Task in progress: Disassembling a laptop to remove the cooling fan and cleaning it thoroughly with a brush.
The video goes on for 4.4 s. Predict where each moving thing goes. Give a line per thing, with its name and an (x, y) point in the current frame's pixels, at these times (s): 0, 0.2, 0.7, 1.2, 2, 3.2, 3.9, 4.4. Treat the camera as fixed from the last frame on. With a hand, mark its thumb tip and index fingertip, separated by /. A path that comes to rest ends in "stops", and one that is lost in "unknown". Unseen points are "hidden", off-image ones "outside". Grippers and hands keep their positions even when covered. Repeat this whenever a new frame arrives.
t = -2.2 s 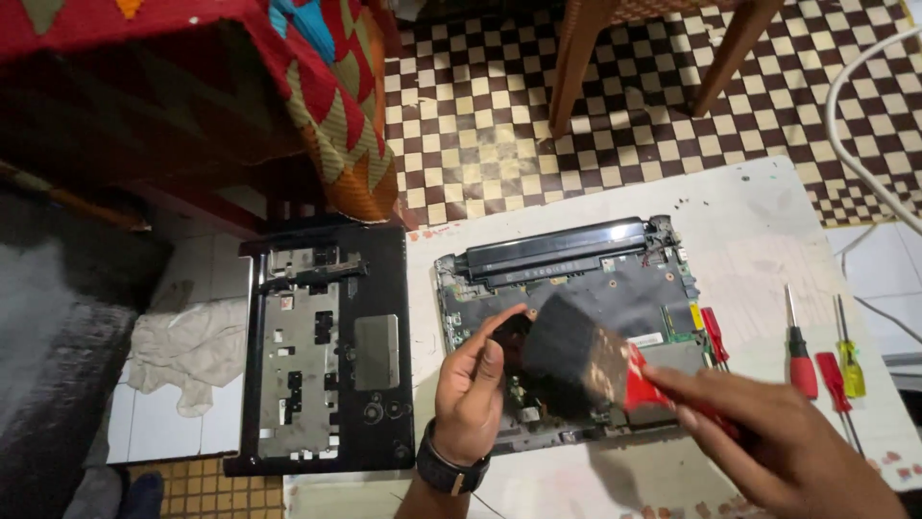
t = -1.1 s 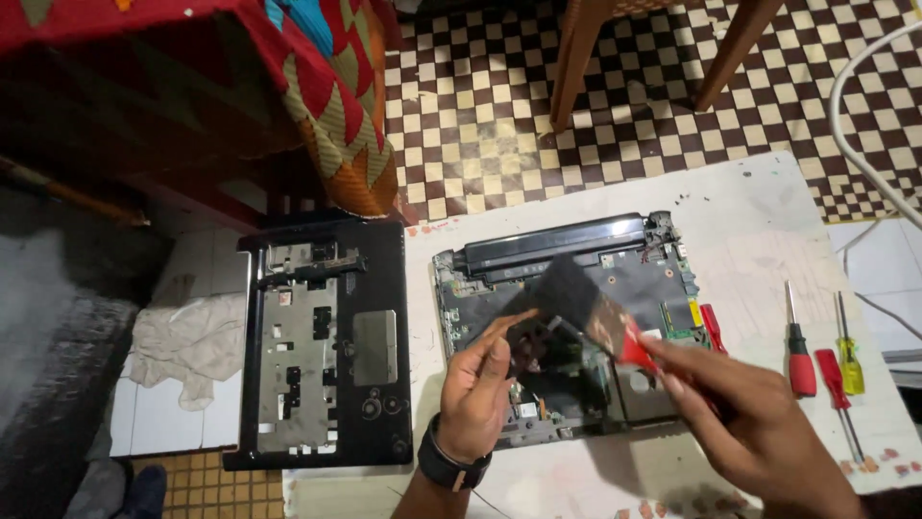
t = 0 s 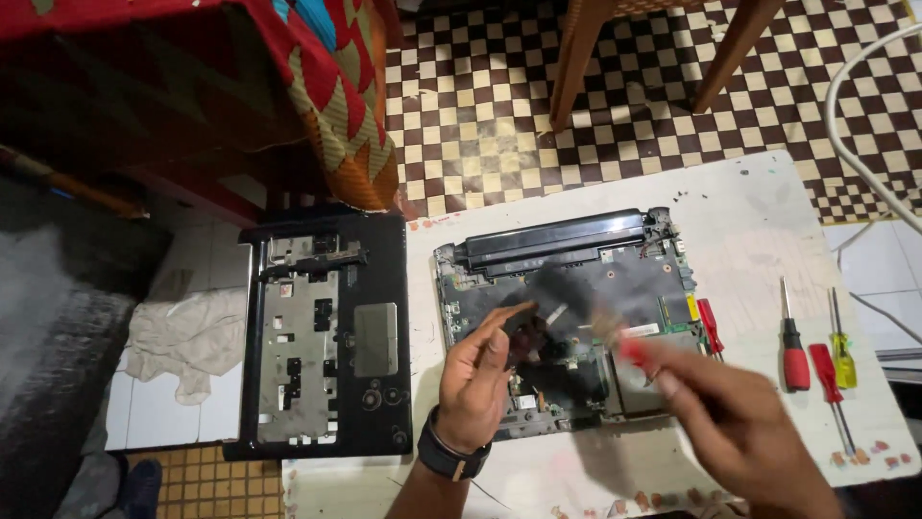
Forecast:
wide red-handled paintbrush: (608, 332) (580, 398) (601, 390) (612, 343) (618, 333) (625, 334) (583, 373) (583, 387)
small black laptop cooling fan: (526, 333) (521, 329) (519, 331) (514, 332) (514, 333) (517, 334) (505, 331) (502, 329)
left hand: (504, 336)/(535, 306) (504, 338)/(537, 314) (496, 336)/(529, 313) (500, 338)/(529, 303) (502, 340)/(526, 306) (501, 336)/(528, 307) (486, 332)/(525, 309) (480, 330)/(526, 309)
right hand: (664, 391)/(633, 345) (659, 445)/(610, 405) (673, 438)/(622, 401) (679, 409)/(643, 368) (682, 395)/(651, 359) (694, 389)/(654, 355) (665, 410)/(631, 383) (659, 420)/(613, 395)

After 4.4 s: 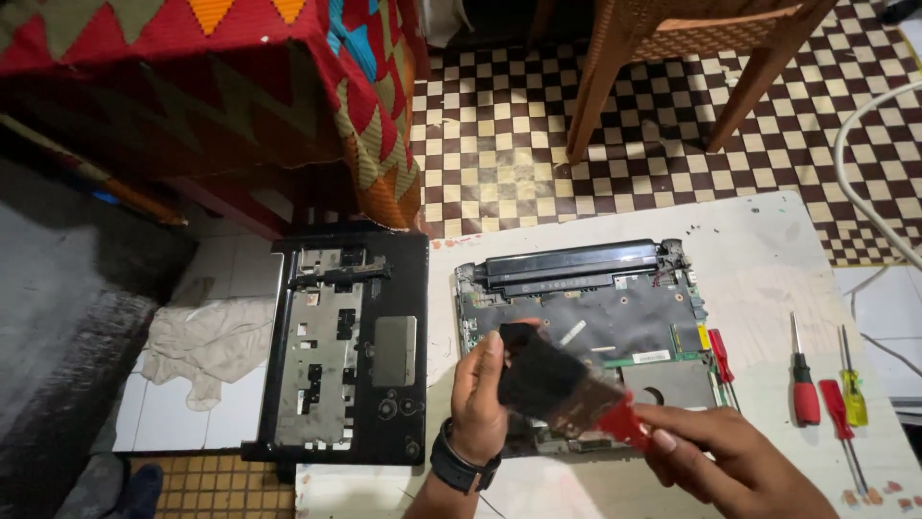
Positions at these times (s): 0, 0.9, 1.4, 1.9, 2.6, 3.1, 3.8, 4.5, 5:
wide red-handled paintbrush: (589, 404) (598, 381) (620, 358) (625, 325) (598, 373) (630, 338) (593, 371) (592, 360) (632, 316)
left hand: (494, 341)/(538, 324) (508, 351)/(538, 328) (511, 352)/(541, 336) (514, 354)/(540, 335) (512, 351)/(537, 328) stops
right hand: (664, 439)/(619, 414) (671, 427)/(632, 395) (684, 415)/(647, 385) (675, 391)/(654, 356) (663, 424)/(628, 389) (683, 405)/(654, 370) (655, 419)/(620, 388) (663, 398)/(634, 374) (690, 373)/(674, 339)

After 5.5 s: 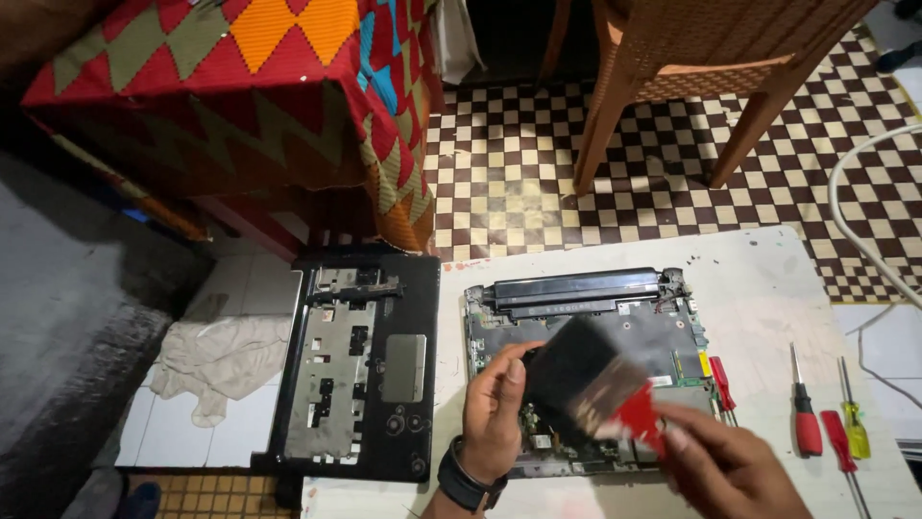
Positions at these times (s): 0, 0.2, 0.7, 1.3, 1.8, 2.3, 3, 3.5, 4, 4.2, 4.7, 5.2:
wide red-handled paintbrush: (606, 395) (640, 350) (598, 392) (598, 403) (637, 352) (617, 364) (641, 363) (628, 347) (598, 392) (627, 372) (629, 348) (596, 405)
right hand: (677, 440)/(644, 413) (692, 411)/(673, 382) (668, 431)/(636, 407) (669, 444)/(633, 419) (693, 410)/(674, 382) (679, 412)/(656, 391) (701, 417)/(676, 391) (682, 404)/(663, 377) (665, 436)/(635, 411) (687, 423)/(662, 396) (680, 407)/(666, 384) (668, 451)/(638, 422)

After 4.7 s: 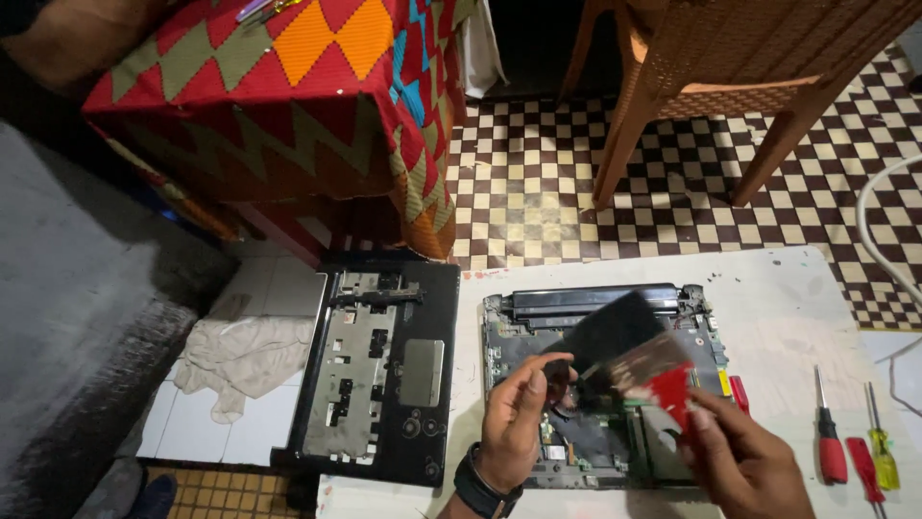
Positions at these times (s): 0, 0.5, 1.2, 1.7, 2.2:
wide red-handled paintbrush: (648, 363) (614, 419) (619, 402) (624, 412) (662, 367)
right hand: (700, 424)/(686, 401) (688, 469)/(657, 438) (688, 451)/(657, 423) (694, 462)/(662, 429) (717, 430)/(699, 401)

